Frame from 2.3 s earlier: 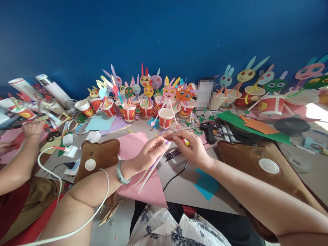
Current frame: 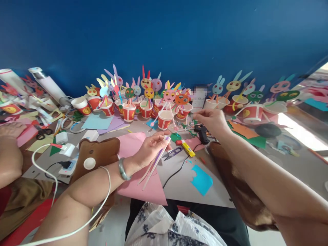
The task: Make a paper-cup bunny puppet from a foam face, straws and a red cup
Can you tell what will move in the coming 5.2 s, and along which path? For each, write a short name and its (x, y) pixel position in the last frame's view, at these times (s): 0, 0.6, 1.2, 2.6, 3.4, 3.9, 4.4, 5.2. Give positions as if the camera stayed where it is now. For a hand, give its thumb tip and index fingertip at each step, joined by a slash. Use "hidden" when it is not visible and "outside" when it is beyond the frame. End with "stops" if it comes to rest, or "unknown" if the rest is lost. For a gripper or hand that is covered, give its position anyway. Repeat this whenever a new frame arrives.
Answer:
right hand: (192, 114)/(194, 116) (179, 122)/(178, 122) unknown

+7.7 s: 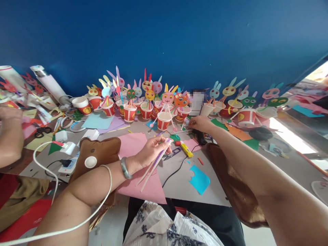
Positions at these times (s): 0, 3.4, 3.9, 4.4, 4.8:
bundle of white and purple straws: (155, 163) (160, 165) (158, 165) (157, 163) (165, 162)
left hand: (171, 141)/(169, 149) (172, 144)/(171, 145) (173, 143)/(171, 147) (169, 138)/(166, 143) (167, 136)/(163, 139)

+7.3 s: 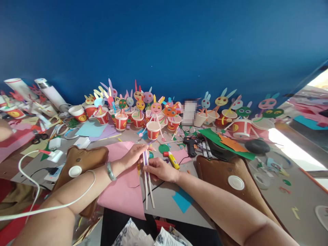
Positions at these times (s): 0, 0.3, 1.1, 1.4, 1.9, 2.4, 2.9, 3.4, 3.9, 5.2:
bundle of white and purple straws: (148, 178) (147, 176) (150, 164) (149, 167) (148, 170) (149, 172) (148, 174) (148, 175) (149, 177) (150, 172)
left hand: (148, 145)/(153, 151) (147, 144)/(151, 152) (152, 136)/(157, 144) (152, 138)/(157, 145) (149, 138)/(154, 147) (149, 137)/(154, 145) (151, 140)/(156, 147) (150, 139)/(156, 148) (151, 139)/(155, 148) (147, 136)/(153, 143)
right hand: (142, 167)/(147, 172) (140, 168)/(147, 172) (146, 159)/(149, 164) (145, 160)/(149, 165) (144, 162)/(148, 168) (144, 163)/(149, 170) (144, 160)/(151, 168) stops

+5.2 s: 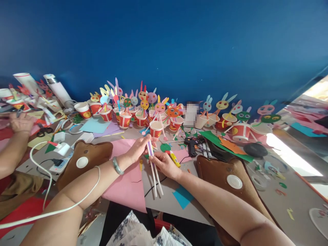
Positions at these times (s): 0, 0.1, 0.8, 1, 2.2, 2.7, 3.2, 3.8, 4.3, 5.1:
red paper cup with white stripes: (84, 110) (84, 110) (84, 110) (84, 110) (84, 110) (84, 110) (83, 108) (81, 107) (86, 85) (157, 134)
left hand: (152, 134)/(157, 141) (153, 134)/(158, 141) (152, 134)/(157, 141) (151, 133)/(157, 139) (146, 129)/(144, 135) unknown
right hand: (149, 156)/(153, 164) (148, 157)/(153, 164) (150, 155)/(153, 163) (149, 156)/(152, 163) (146, 164)/(146, 152) (147, 164)/(146, 156) (148, 166)/(145, 159) (149, 167)/(145, 159) (149, 167)/(145, 157) (148, 166)/(145, 160)

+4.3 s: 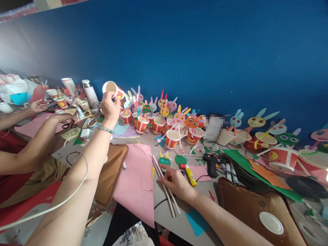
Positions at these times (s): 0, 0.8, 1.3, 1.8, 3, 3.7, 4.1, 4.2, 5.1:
red paper cup with white stripes: (114, 92) (175, 145) (175, 149) (166, 148) (165, 147) (174, 159) (177, 166) (177, 166) (176, 164)
small dark thread snips: hidden hidden hidden (172, 175) (172, 174) (185, 176) (187, 180) stops
left hand: (115, 98)/(116, 95) (170, 136)/(164, 141) (170, 141)/(164, 144) (173, 148)/(175, 146) (169, 141)/(169, 148) (179, 157)/(183, 160) (184, 166)/(184, 169) (184, 167)/(185, 170) (183, 166)/(178, 170)
right hand: (160, 177)/(158, 166) (161, 176)/(157, 170) (172, 160)/(174, 153) (174, 163)/(174, 149) (179, 174)/(179, 177) (179, 175)/(183, 176) (180, 178)/(184, 179) (180, 179)/(184, 181) (183, 181)/(185, 183)

